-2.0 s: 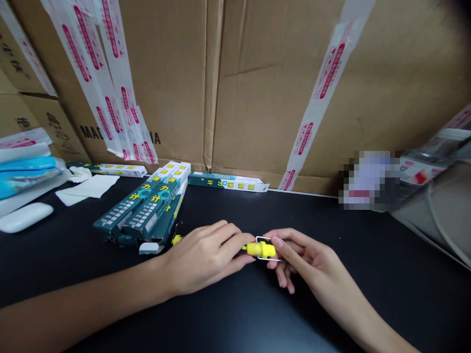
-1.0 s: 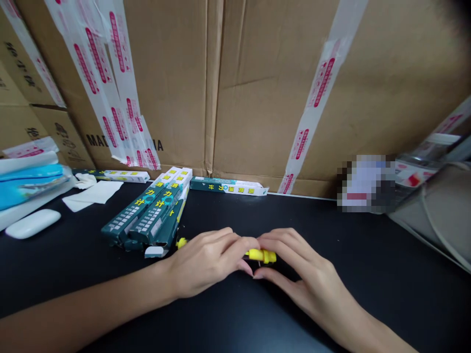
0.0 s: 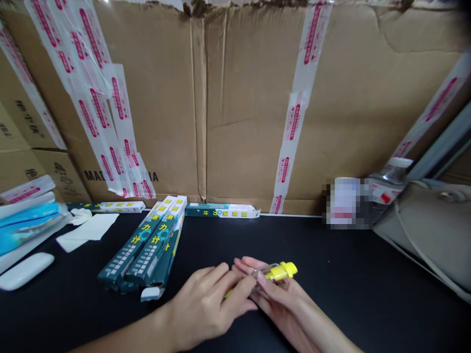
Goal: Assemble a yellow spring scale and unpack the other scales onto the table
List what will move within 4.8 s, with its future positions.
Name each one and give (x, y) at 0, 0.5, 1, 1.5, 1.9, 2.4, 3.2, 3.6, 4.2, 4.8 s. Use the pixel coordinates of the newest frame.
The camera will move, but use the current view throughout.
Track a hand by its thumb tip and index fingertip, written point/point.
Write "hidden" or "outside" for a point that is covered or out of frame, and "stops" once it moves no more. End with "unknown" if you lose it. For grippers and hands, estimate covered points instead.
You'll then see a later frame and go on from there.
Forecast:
yellow spring scale: (259, 279) (292, 244) (306, 224) (307, 239) (310, 236) (325, 221) (349, 237) (339, 244) (290, 257) (282, 265)
green and white scale box: (221, 211) (205, 211) (221, 248) (211, 352) (195, 346) (261, 239) (207, 282) stops
left hand: (255, 302)/(254, 278) (246, 222)/(249, 209) (271, 275)/(275, 241) (280, 333)/(283, 299) (269, 294)/(274, 271) (277, 244)/(282, 244) (272, 268)/(293, 278) (275, 271)/(295, 279) (272, 272)/(288, 275) (266, 275)/(284, 277)
right hand: (262, 269)/(247, 257) (302, 236)/(297, 233) (324, 226)/(322, 219) (320, 223)/(311, 220) (320, 221)/(312, 220) (340, 221)/(323, 213) (357, 221)/(353, 224) (348, 234)/(338, 228) (295, 252)/(280, 238) (278, 273)/(273, 260)

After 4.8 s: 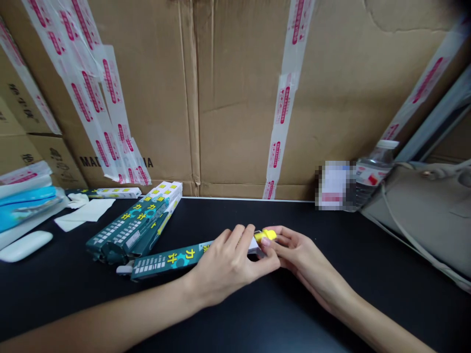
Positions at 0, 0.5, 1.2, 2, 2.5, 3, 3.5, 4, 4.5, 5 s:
yellow spring scale: (265, 235) (251, 236) hidden hidden hidden hidden hidden hidden hidden hidden
left hand: (250, 246)/(267, 246) (246, 243)/(258, 234) (242, 247)/(244, 232) (244, 245)/(253, 225) (247, 244)/(248, 226) (242, 244)/(245, 228) (247, 244)/(247, 230) (244, 245)/(247, 232) (244, 242)/(247, 232) (237, 243)/(244, 234)
right hand: (260, 240)/(258, 233) (260, 238)/(250, 239) (257, 241)/(250, 243) (257, 244)/(249, 226) (258, 238)/(255, 230) (262, 238)/(252, 225) (260, 234)/(254, 227) (263, 232)/(256, 225) (260, 234)/(254, 232) (250, 253)/(260, 252)

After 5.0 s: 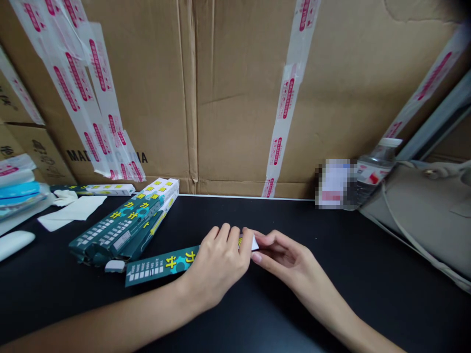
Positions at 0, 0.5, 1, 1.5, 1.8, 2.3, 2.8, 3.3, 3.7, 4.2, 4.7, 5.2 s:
green and white scale box: (191, 258) (230, 242) (238, 241) (233, 243) (205, 220) (179, 210) (176, 211) (167, 224) (167, 224) (167, 224) (169, 226) (175, 223)
green and white scale box: (133, 219) (133, 219) (133, 219) (133, 219) (133, 219) (133, 219) (133, 219) (141, 212) (127, 216) (135, 215) (144, 220) (150, 222)
green and white scale box: (113, 220) (113, 220) (113, 220) (113, 220) (113, 220) (113, 220) (113, 220) (98, 231) (84, 241) (106, 227) (113, 228) (124, 224)
green and white scale box with loose flap: (146, 229) (146, 229) (146, 229) (146, 229) (146, 229) (146, 229) (146, 229) (146, 229) (146, 229) (146, 229) (154, 232) (158, 233)
left hand: (237, 244)/(244, 234) (229, 250)/(225, 224) (204, 248)/(210, 231) (206, 265)/(227, 248) (194, 248)/(207, 231) (170, 235)/(175, 219) (164, 236)/(168, 217) (159, 219)/(162, 194) (133, 206)/(140, 183) (145, 210)/(140, 188) (147, 205)/(148, 189) (156, 213)/(157, 196)
right hand: (252, 255)/(261, 253) (266, 226)/(260, 223) (276, 214)/(272, 227) (273, 222)/(266, 218) (261, 237)/(262, 216) (263, 241)/(259, 223) (263, 243)/(258, 225) (263, 244)/(258, 225) (263, 244)/(257, 226) (246, 253)/(235, 232) (180, 250)/(164, 223) (156, 280)/(155, 241)

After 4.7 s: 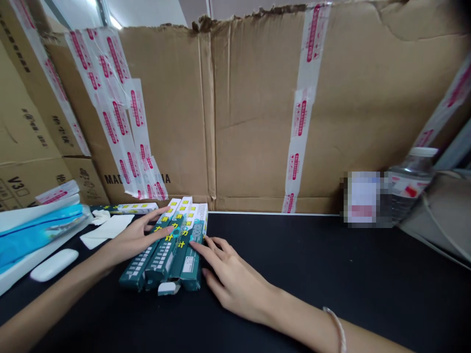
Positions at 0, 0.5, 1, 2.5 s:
green and white scale box: (195, 245) (202, 242) (207, 239) (205, 249)
green and white scale box: (171, 238) (177, 240) (176, 240) (189, 238)
green and white scale box: (147, 247) (156, 242) (159, 242) (175, 229)
green and white scale box with loose flap: (181, 251) (185, 252) (187, 249) (199, 240)
left hand: (175, 224)/(173, 208) (183, 232)/(181, 214) (184, 231)/(184, 213) unknown
right hand: (208, 271)/(191, 242) (189, 302)/(185, 261) (204, 285)/(195, 256) (200, 284)/(202, 280)

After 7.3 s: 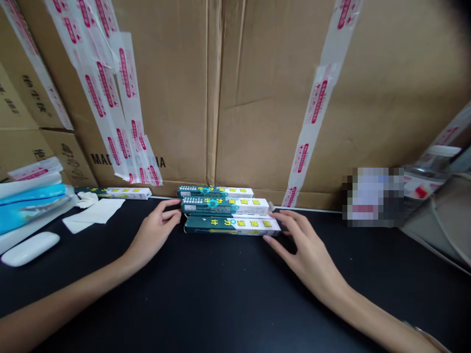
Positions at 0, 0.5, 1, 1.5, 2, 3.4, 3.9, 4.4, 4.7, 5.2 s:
green and white scale box: (225, 206) (224, 204) (246, 173) (243, 177) (240, 178) (228, 204) (228, 204) (223, 204) (223, 203) (218, 201)
left hand: (183, 211)/(181, 201) (189, 212)/(183, 202) (190, 215)/(191, 207) (186, 218)/(193, 208) (185, 212)/(193, 207) (182, 205)/(185, 198) (185, 207)/(189, 196) (200, 230)/(186, 196) (201, 229)/(184, 193) (198, 227)/(184, 194)
right hand: (273, 232)/(272, 217) (250, 208)/(245, 193) (262, 199)/(263, 193) (262, 200)/(264, 195) (262, 201)/(264, 196) (253, 205)/(269, 193) (257, 204)/(263, 196) (255, 207)/(261, 196) (256, 207)/(257, 196) (242, 230)/(253, 190)

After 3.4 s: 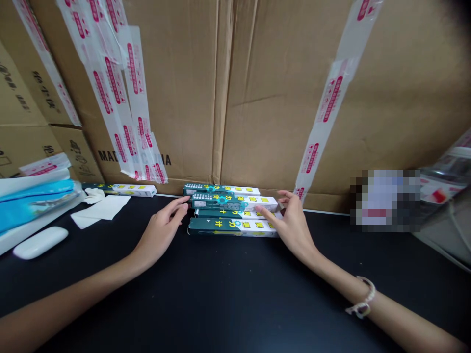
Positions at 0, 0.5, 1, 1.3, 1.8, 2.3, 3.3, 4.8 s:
green and white scale box: (235, 227) (235, 227) (235, 227) (236, 227) (230, 225) (230, 226) (232, 241) (223, 245)
green and white scale box: (234, 204) (235, 204) (230, 204) (229, 202) (224, 201) stops
left hand: (188, 203)/(191, 197) (191, 206)/(194, 194) (206, 229)/(191, 195) (206, 229)/(190, 191) (203, 225)/(190, 193) (216, 241)/(229, 211) (215, 249)/(215, 227) (209, 255)/(197, 234)
right hand: (259, 205)/(276, 193) (264, 204)/(270, 197) (262, 208)/(268, 197) (263, 208)/(264, 196) (248, 230)/(260, 190) (261, 241)/(272, 207) (277, 257)/(276, 243) (288, 250)/(281, 244)

